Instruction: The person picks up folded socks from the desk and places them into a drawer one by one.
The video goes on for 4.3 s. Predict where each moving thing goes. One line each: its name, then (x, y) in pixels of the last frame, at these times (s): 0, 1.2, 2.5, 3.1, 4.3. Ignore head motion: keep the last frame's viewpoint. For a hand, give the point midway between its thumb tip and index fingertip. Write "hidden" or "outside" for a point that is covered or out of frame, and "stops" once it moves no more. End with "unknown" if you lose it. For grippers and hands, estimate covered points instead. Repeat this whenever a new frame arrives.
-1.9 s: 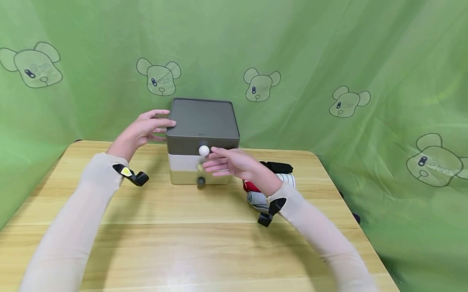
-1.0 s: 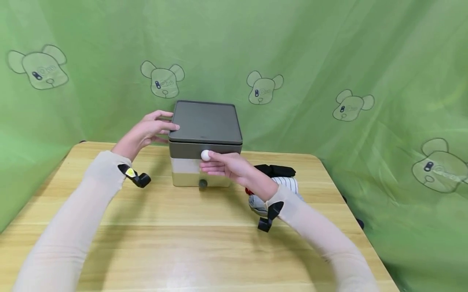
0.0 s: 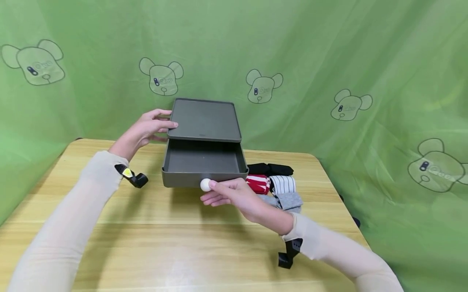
folded black socks: (257, 169) (257, 169) (257, 169) (255, 165) (259, 158)
right hand: (216, 187) (257, 160) (268, 165) (266, 167) (268, 158)

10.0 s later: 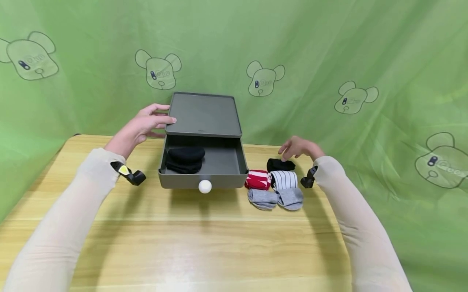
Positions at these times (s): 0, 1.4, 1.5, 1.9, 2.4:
folded black socks: (281, 165) (279, 162) (279, 160) (280, 157) (277, 143)
right hand: (291, 156) (289, 159) (289, 157) (291, 154) (291, 142)

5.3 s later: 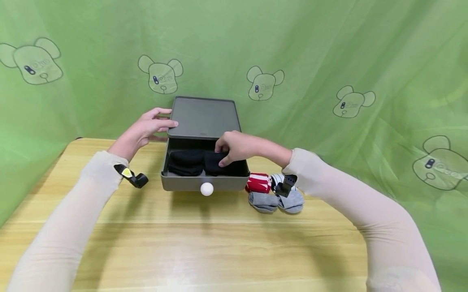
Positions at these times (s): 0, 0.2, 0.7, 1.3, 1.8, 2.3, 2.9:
dark gray drawer with white knob: (206, 184) (206, 184) (206, 184) (206, 184) (206, 184) (205, 184) (204, 168)
right hand: (231, 160) (230, 160) (232, 149) (217, 207) (212, 202) (212, 197) (211, 181)

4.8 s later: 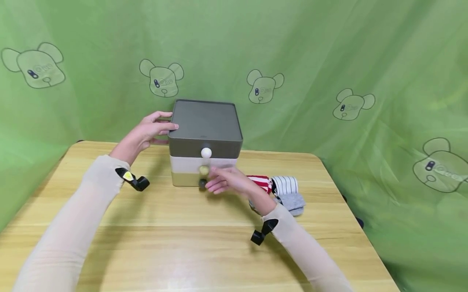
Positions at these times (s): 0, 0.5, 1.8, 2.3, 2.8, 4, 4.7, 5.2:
white drawer with yellow knob: (203, 165) (203, 166) (203, 186) (202, 200) (202, 211) stops
right hand: (221, 172) (215, 170) (215, 192) (215, 207) (215, 219) (248, 178) (265, 177) (265, 181)

